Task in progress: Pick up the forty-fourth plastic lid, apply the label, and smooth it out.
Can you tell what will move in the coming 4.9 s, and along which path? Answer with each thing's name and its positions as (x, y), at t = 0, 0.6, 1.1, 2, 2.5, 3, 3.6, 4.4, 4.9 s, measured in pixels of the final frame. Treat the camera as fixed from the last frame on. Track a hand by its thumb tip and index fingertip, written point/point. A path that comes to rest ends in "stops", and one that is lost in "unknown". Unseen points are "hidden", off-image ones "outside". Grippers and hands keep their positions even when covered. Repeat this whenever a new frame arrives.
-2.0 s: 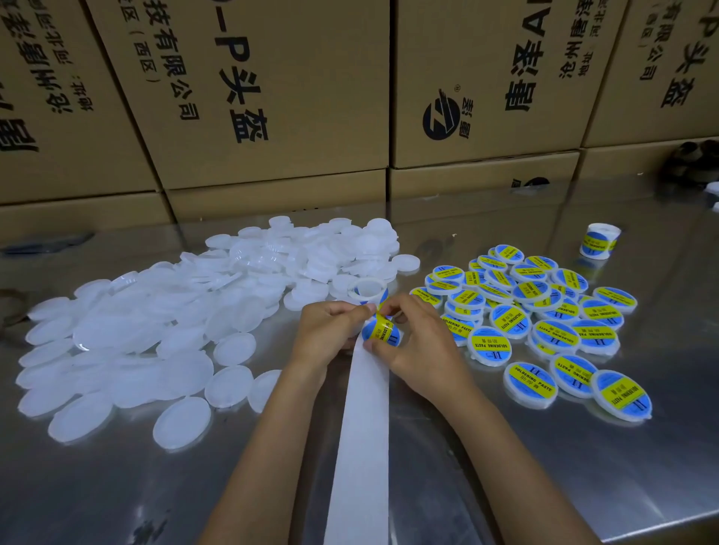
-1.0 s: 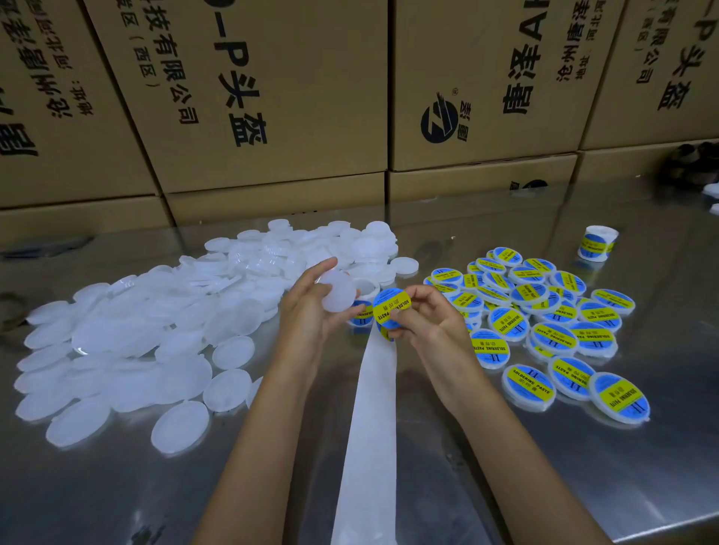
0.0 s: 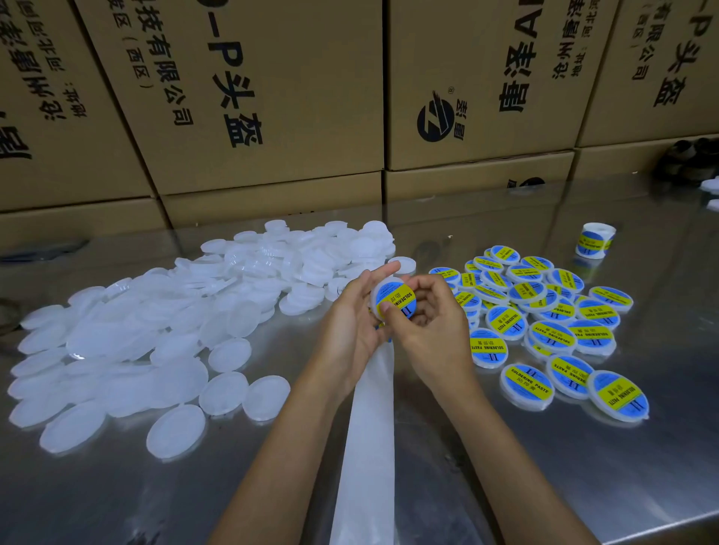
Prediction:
white plastic lid: (392, 300) (391, 295) (405, 307) (397, 306) (388, 305) (385, 294) (393, 304) (396, 295) (460, 299)
round blue and yellow label: (394, 300) (391, 295) (405, 307) (397, 306) (388, 305) (385, 294) (393, 304) (396, 295) (460, 299)
left hand: (369, 277)/(397, 269) (375, 287)/(394, 267) (410, 324)/(412, 279) (402, 314)/(400, 282) (381, 284)/(385, 282) (383, 298)/(379, 273) (394, 299)/(387, 281) (393, 317)/(392, 268) (341, 296)/(349, 279)
right hand: (384, 304)/(400, 290) (374, 302)/(409, 317) (427, 282)/(437, 330) (420, 285)/(412, 322) (385, 300)/(419, 337) (397, 298)/(404, 321) (413, 294)/(411, 319) (408, 295)/(397, 317) (453, 305)/(444, 302)

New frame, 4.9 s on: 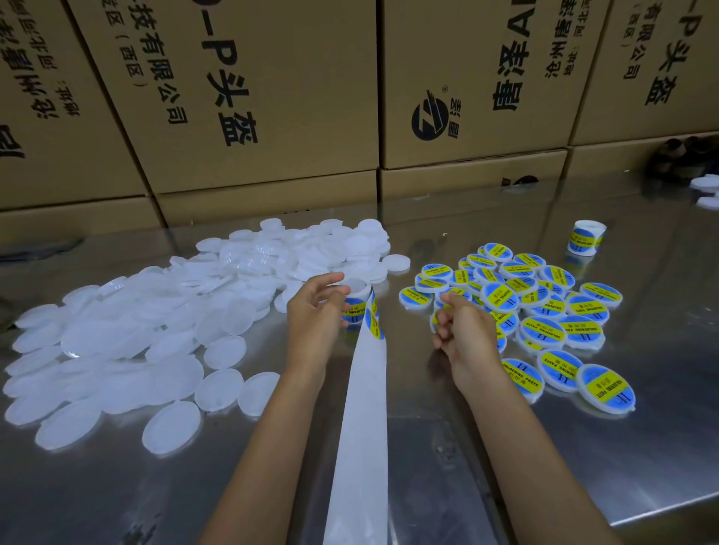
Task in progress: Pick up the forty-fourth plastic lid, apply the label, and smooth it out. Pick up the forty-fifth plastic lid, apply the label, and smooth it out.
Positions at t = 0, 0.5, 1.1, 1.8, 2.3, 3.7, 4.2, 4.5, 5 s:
white plastic lid: (259, 396) (259, 396) (264, 398) (336, 312) (341, 323) (332, 301) (370, 293) (383, 295) (386, 296)
round blue and yellow label: (374, 318) (374, 318) (374, 318) (366, 318) (368, 328) (391, 312) (387, 295) stops
label roll with trailing white backing strip: (366, 416) (366, 416) (366, 416) (357, 416) (349, 419) (373, 416) stops
left hand: (336, 293)/(343, 277) (321, 311)/(346, 299) (280, 411)/(288, 369) (369, 306)/(354, 309) (366, 321)/(359, 311) (321, 293)/(331, 281) (361, 281)/(377, 268) (368, 281)/(386, 266) (373, 282)/(392, 267)
right hand: (446, 301)/(436, 299) (394, 305)/(395, 322) (393, 310)/(392, 322) (360, 326)/(382, 318) (363, 326)/(380, 313) (388, 316)/(401, 303) (385, 296)/(399, 288) stops

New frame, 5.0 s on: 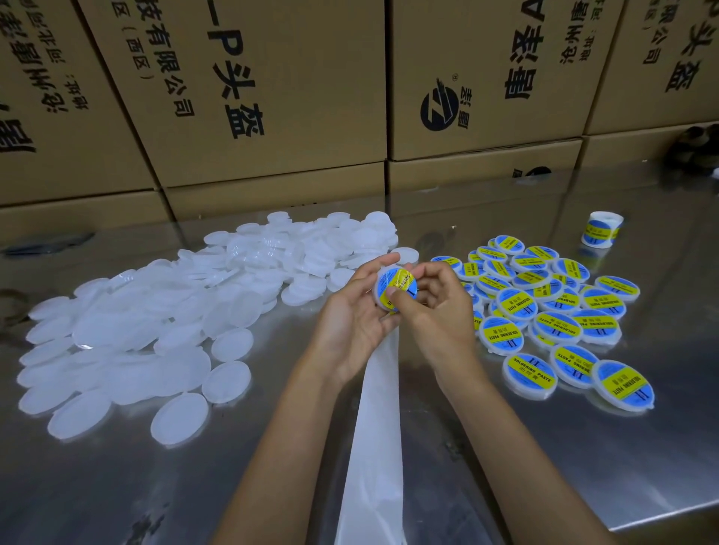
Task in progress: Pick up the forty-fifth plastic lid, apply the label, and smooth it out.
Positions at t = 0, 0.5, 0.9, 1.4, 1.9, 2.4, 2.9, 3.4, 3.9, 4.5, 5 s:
white plastic lid: (394, 288) (396, 288) (395, 283) (401, 288) (394, 282) (398, 288) (393, 294) (383, 296) (403, 299) (381, 296) hidden
round blue and yellow label: (397, 288) (397, 288) (395, 283) (401, 288) (394, 282) (398, 288) (393, 294) (383, 296) (403, 299) (381, 296) hidden
left hand: (381, 274)/(400, 259) (387, 277)/(402, 261) (386, 273)/(398, 253) (400, 292)/(391, 268) (371, 274)/(372, 273) (397, 293)/(389, 262) (382, 275)/(390, 271) (380, 276)/(362, 289) (404, 302)/(397, 282) (346, 273)/(364, 282) (308, 303)/(321, 289)
right hand: (388, 290)/(406, 276) (389, 288)/(420, 276) (394, 276)/(409, 310) (424, 268)/(413, 299) (392, 284)/(417, 320) (421, 273)/(422, 308) (403, 281)/(423, 324) (383, 288)/(414, 323) (421, 278)/(423, 328) (384, 293)/(404, 326) (448, 290)/(432, 295)

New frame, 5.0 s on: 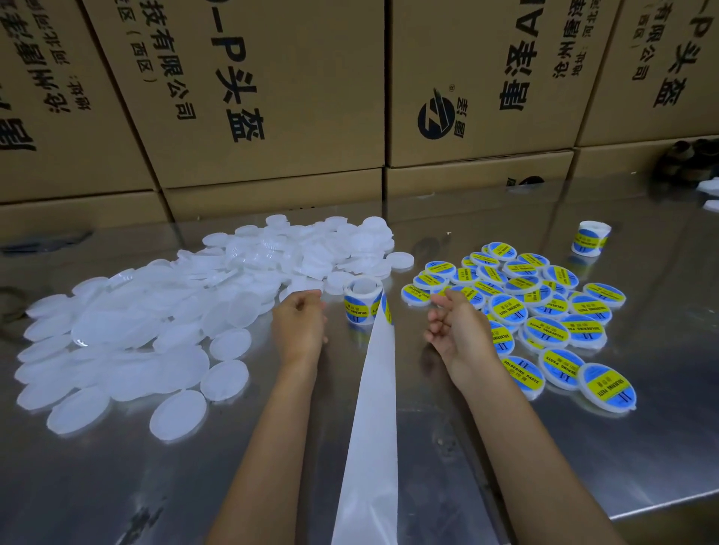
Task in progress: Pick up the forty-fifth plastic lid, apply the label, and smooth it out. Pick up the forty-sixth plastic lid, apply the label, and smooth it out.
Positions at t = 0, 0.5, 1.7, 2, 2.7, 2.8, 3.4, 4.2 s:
white plastic lid: hidden hidden (342, 289) (354, 291) (345, 301) (342, 301) (339, 305) (330, 304)
round blue and yellow label: (386, 308) (386, 308) (386, 308) (379, 320) (374, 330) (369, 331) (367, 329) (383, 318)
label roll with trailing white backing strip: (375, 412) (375, 412) (375, 412) (360, 411) (348, 413) (347, 414) (357, 413) (357, 412)
left hand: (305, 304)/(318, 292) (243, 315)/(229, 288) (343, 291)/(337, 274) (350, 294)/(347, 286) (367, 298)/(360, 290) (363, 302)/(356, 289) (360, 305)/(354, 294) (338, 296)/(341, 289)
right hand: (442, 294)/(426, 298) (417, 305)/(401, 310) (378, 310)/(387, 288) (363, 332)/(379, 295) (353, 342)/(367, 312) (347, 346)/(363, 315) (361, 333)/(371, 317) (384, 317)/(389, 313)

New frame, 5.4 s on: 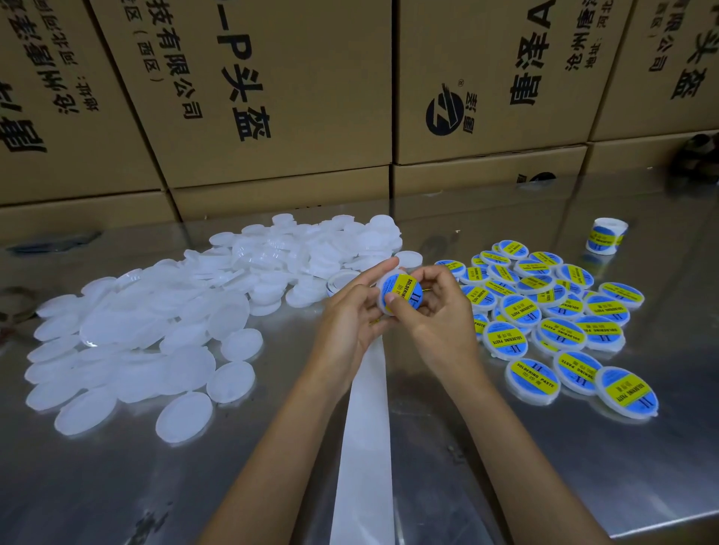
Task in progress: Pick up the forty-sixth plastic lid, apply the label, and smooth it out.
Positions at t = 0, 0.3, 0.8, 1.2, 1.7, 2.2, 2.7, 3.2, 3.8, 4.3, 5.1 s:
white plastic lid: (395, 291) (389, 287) (394, 287) (393, 290) (388, 299) (380, 297) (394, 297) (381, 306) (391, 307) (382, 310) (376, 306)
round blue and yellow label: (401, 293) (392, 287) (395, 287) (393, 290) (387, 299) (380, 297) (394, 297) (381, 306) (391, 307) (382, 310) (376, 306)
left hand: (375, 294)/(400, 263) (375, 296)/(390, 261) (376, 290)/(393, 260) (392, 304)/(395, 262) (388, 290)/(382, 273) (368, 277)/(368, 280) (400, 313)/(390, 274) (374, 283)/(372, 291) (397, 315)/(390, 283) (374, 288)/(382, 288) (369, 288)/(375, 281)
right hand: (387, 293)/(408, 281) (382, 290)/(415, 266) (379, 293)/(411, 317) (413, 282)/(411, 320) (407, 281)/(401, 313) (380, 295)/(401, 330) (410, 282)/(408, 312) (381, 293)/(401, 330) (410, 288)/(396, 324) (373, 302)/(414, 333) (379, 299)/(403, 335)

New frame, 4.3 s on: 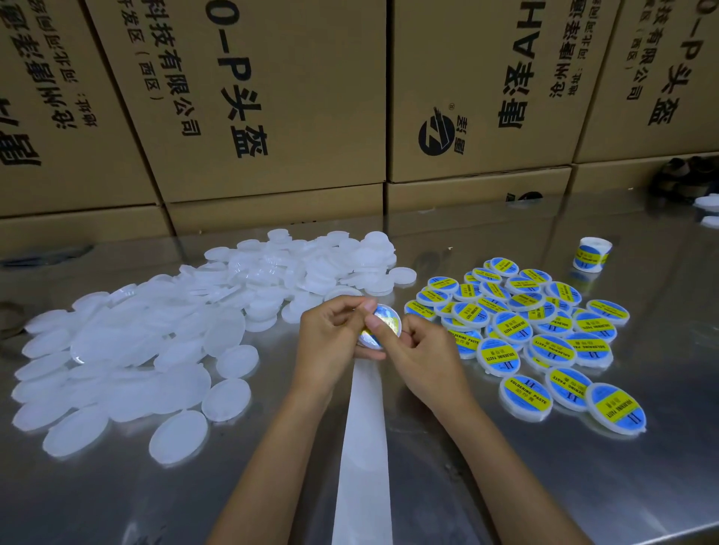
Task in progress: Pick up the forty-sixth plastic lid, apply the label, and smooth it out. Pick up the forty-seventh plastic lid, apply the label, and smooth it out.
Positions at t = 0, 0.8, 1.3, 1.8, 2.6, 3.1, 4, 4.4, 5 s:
white plastic lid: (379, 327) (373, 324) (438, 301) hidden hidden hidden hidden hidden hidden
round blue and yellow label: (379, 327) (373, 324) (438, 301) hidden hidden hidden hidden hidden hidden
white plastic lid: hidden hidden hidden (302, 307) (297, 304) (372, 310) (339, 315) stops
round blue and yellow label: hidden hidden (369, 334) (369, 334) (369, 334) (369, 334) (372, 340) (371, 340) (359, 355)
label roll with trailing white backing strip: (365, 424) (365, 424) (365, 424) (365, 424) (365, 424) (365, 424) (358, 433) (364, 436) (354, 438)
left hand: (371, 306)/(378, 306) (366, 305)/(372, 298) (329, 309)/(341, 290) (270, 329)/(275, 303) (277, 304)/(288, 290) (358, 307)/(367, 278) (356, 322)/(346, 294) (357, 323)/(343, 296) (350, 321)/(339, 297)
right hand: (370, 319)/(410, 350) (376, 316)/(400, 352) (440, 310)/(424, 327) (441, 320)/(430, 316) (406, 314)/(395, 324) (384, 313)/(377, 328) (363, 345)/(371, 316) (366, 346)/(366, 335) (363, 346)/(366, 327)

